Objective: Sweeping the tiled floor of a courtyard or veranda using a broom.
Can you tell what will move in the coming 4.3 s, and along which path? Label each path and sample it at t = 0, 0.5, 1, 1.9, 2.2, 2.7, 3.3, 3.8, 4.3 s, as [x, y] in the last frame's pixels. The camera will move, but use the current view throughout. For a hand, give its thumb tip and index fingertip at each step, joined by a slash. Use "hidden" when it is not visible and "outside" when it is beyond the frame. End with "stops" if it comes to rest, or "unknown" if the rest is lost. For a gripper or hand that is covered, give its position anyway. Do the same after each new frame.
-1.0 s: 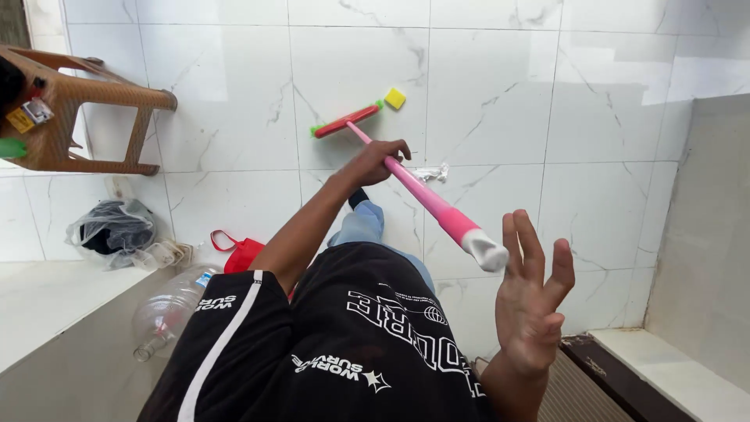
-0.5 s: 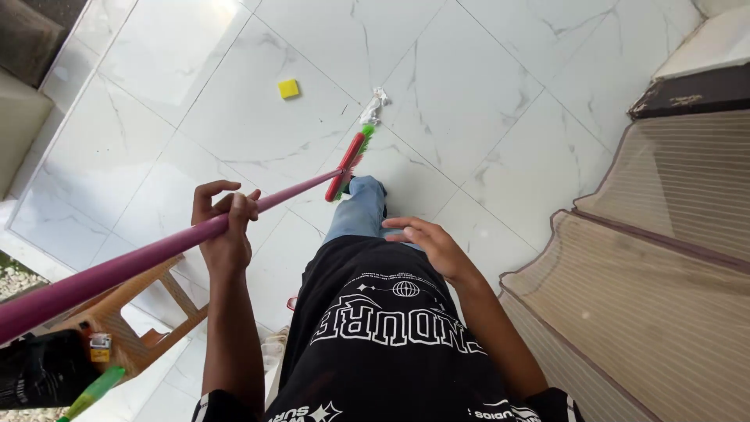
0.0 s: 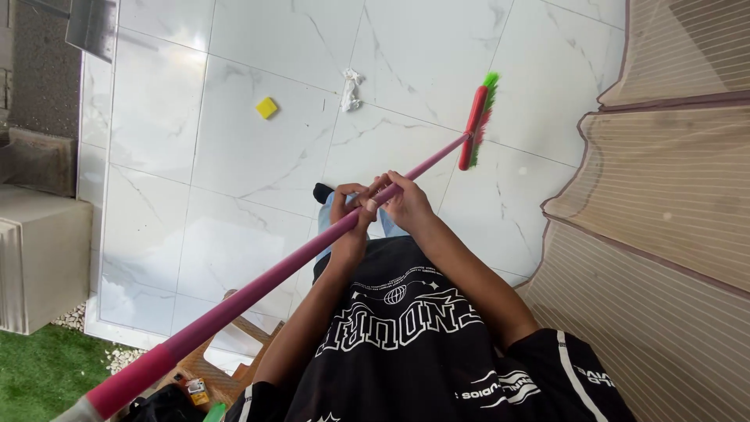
pink-handled broom with red and green head: [401, 184] [441, 157] [469, 91] outside outside outside [271, 89] [353, 129] [306, 127]
left hand: [368, 202]/[358, 192] [332, 252]/[326, 252] [422, 109]/[423, 110] [254, 8]/[267, 70] outside [301, 44]/[310, 62] [231, 223]/[239, 226] [244, 167]/[241, 177] [205, 168]/[191, 187]
right hand: [394, 174]/[383, 181] [458, 145]/[456, 145] [455, 107]/[456, 111] [334, 54]/[347, 49] outside [341, 18]/[346, 6] [282, 118]/[285, 110] [382, 132]/[382, 131] [313, 146]/[316, 145]

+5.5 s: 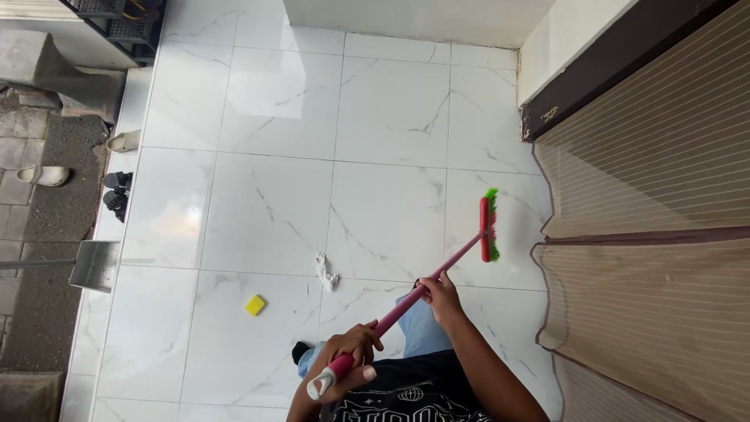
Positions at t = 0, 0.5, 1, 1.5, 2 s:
pink-handled broom with red and green head: [434, 278] [450, 222] [434, 136] [503, 81] [437, 138]
left hand: [370, 374]/[341, 370] [449, 233]/[428, 245] [468, 134]/[437, 153] [511, 84]/[504, 91] [552, 93]/[537, 114]
right hand: [419, 282]/[424, 280] [435, 233]/[438, 232] [417, 172]/[418, 169] [484, 111]/[484, 113] [419, 185]/[417, 183]

